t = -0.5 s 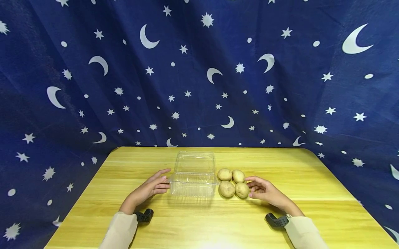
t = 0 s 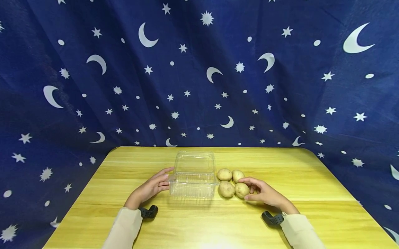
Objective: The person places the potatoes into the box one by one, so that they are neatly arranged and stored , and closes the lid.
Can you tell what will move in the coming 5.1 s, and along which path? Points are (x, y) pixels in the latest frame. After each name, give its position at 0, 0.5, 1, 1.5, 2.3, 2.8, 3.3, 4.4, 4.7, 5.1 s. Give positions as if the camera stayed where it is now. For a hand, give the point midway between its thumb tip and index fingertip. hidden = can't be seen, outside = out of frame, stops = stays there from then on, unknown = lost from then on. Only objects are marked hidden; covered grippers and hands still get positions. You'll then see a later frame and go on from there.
yellow potato: (242, 190) (242, 190) (242, 190) (243, 190) (244, 186) (241, 184) (237, 183) (228, 180) (225, 178) (221, 177)
left hand: (174, 173) (176, 175) (176, 176) (177, 179) (179, 183) (180, 183) (181, 178) stops
right hand: (247, 192) (247, 192) (247, 192) (248, 192) (249, 187) (246, 185) (242, 183) (232, 181) (228, 180) (224, 178)

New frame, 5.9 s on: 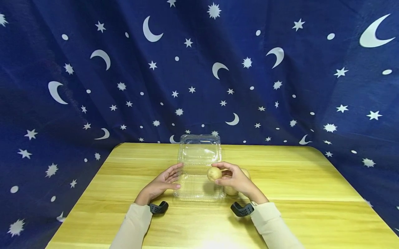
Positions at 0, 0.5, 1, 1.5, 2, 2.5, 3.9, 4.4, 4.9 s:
yellow potato: (214, 174) (209, 176) (205, 178) (198, 181) (194, 184) (190, 187) (187, 189) stops
right hand: (218, 176) (213, 177) (208, 179) (201, 182) (196, 186) (193, 188) (191, 190) (193, 186) (195, 184)

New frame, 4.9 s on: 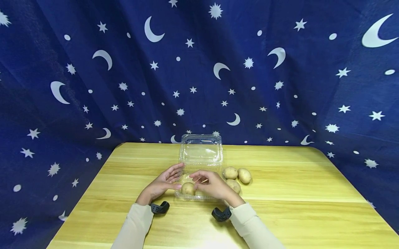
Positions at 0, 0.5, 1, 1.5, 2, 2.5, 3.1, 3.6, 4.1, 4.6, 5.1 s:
right hand: (196, 184) (206, 181) (214, 182) (222, 183) (225, 183) (233, 179) (244, 171) (251, 169) (251, 172) (250, 177) (250, 177)

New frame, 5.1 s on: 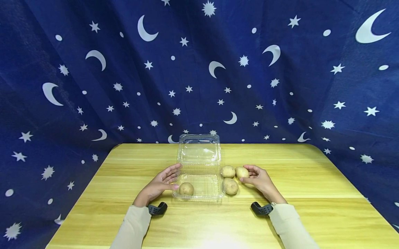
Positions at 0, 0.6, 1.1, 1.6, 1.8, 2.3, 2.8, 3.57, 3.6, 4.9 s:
yellow potato: (242, 174) (243, 171) (241, 169) (236, 168) (234, 168) (230, 169) (225, 170) (216, 170) (216, 170) (201, 172)
right hand: (247, 175) (249, 172) (247, 170) (243, 169) (241, 169) (237, 170) (231, 171) (222, 171) (222, 171) (207, 173)

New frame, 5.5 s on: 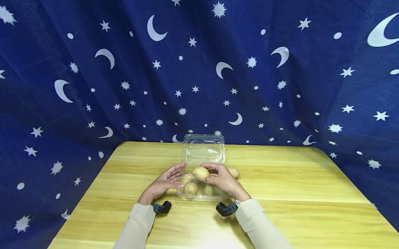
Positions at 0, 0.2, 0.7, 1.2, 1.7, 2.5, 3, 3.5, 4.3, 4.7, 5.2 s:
yellow potato: (201, 173) (199, 174) (196, 175) (195, 176) (192, 177) stops
right hand: (206, 174) (205, 175) (203, 177) (201, 178) (198, 179) (199, 180) (201, 180) (207, 178) (219, 178) (225, 175) (235, 170)

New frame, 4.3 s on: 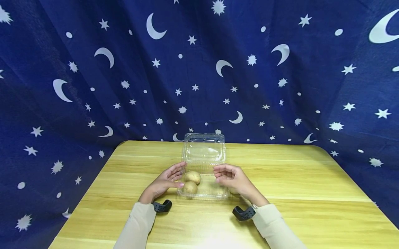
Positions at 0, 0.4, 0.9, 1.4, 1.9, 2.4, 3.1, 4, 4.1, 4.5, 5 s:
right hand: (220, 177) (225, 174) (235, 169) (240, 167) (244, 167) (241, 170) (239, 171) (245, 167) (245, 167) (245, 166) (242, 166)

